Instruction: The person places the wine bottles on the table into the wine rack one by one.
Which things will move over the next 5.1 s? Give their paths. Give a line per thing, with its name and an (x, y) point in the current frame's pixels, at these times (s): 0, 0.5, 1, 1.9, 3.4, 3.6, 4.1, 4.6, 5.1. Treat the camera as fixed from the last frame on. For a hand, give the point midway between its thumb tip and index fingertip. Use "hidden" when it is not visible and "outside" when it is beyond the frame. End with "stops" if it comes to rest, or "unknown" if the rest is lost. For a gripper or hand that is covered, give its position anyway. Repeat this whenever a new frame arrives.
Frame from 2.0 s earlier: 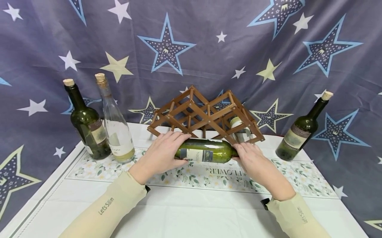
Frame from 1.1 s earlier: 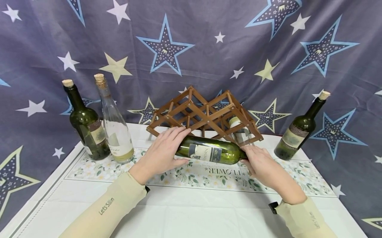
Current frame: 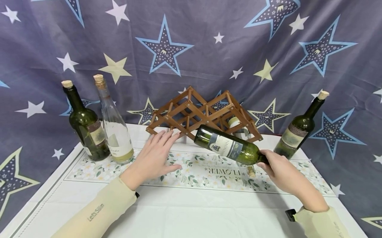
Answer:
green wine bottle with white and dark blue label: (233, 148) (242, 146) (248, 143) (246, 139) (234, 137) (234, 136) (232, 132) (230, 130) (229, 126)
left hand: (177, 149) (173, 154) (172, 157) stops
right hand: (251, 157) (260, 158) (265, 158) (262, 161) (236, 165) (234, 163) (230, 157) (229, 152) (226, 147)

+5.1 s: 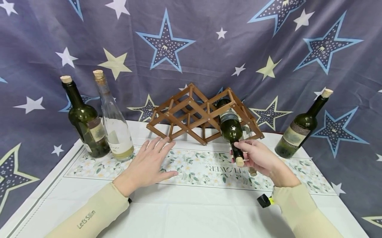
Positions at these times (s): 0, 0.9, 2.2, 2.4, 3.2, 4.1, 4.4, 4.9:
right hand: (228, 145) (226, 137) (225, 132) (226, 131) (240, 128) (287, 118) (305, 114) (309, 111)

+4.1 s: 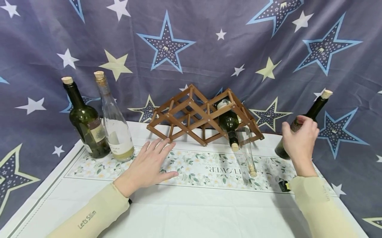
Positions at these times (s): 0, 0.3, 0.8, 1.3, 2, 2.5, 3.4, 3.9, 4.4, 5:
green wine bottle with cream and brown label: (299, 129) (299, 129) (299, 131) (298, 131) (299, 132) (300, 129) (299, 130) (292, 133) (286, 138) (273, 148)
right hand: (286, 119) (305, 115) (308, 112) (307, 112) (306, 112) (307, 108) (314, 107) (312, 109) (306, 114) (290, 128)

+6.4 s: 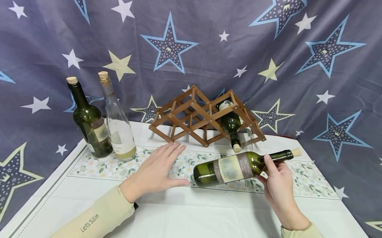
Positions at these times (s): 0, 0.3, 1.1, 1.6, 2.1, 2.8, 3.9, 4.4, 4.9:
green wine bottle with cream and brown label: (238, 167) (230, 167) (214, 170) (213, 171) (210, 168) (207, 167) (202, 175) (201, 179) (202, 176)
left hand: (182, 162) (184, 165) (186, 170) (186, 172) (183, 169) (179, 167) (177, 171) stops
right hand: (259, 153) (251, 157) (234, 161) (233, 161) (240, 159) (245, 154) (220, 175) (217, 182) (217, 181)

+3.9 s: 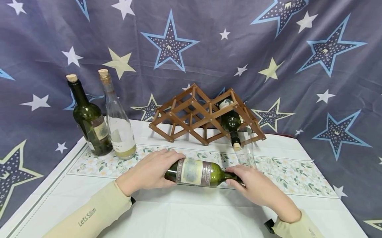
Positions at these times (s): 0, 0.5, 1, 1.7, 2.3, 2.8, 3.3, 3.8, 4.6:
green wine bottle with cream and brown label: (202, 173) (201, 177) (202, 174) (209, 168) (216, 164) (220, 161) (221, 157) (223, 154) (217, 149)
left hand: (177, 170) (177, 172) (177, 169) (174, 157) stops
right hand: (220, 174) (217, 180) (217, 180) (224, 179) (230, 179) (233, 177) (234, 177) (234, 175) (222, 176)

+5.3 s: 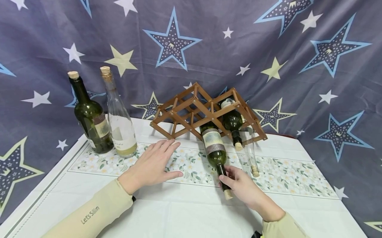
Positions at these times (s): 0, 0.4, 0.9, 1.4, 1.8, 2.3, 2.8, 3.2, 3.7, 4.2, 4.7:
green wine bottle with cream and brown label: (215, 147) (213, 145) (212, 142) (210, 139) (210, 136) (209, 134) (209, 132) stops
right hand: (214, 172) (210, 168) (208, 164) (206, 158) (205, 155) (204, 150) (207, 146) (206, 144) (204, 143) (205, 142) (209, 144)

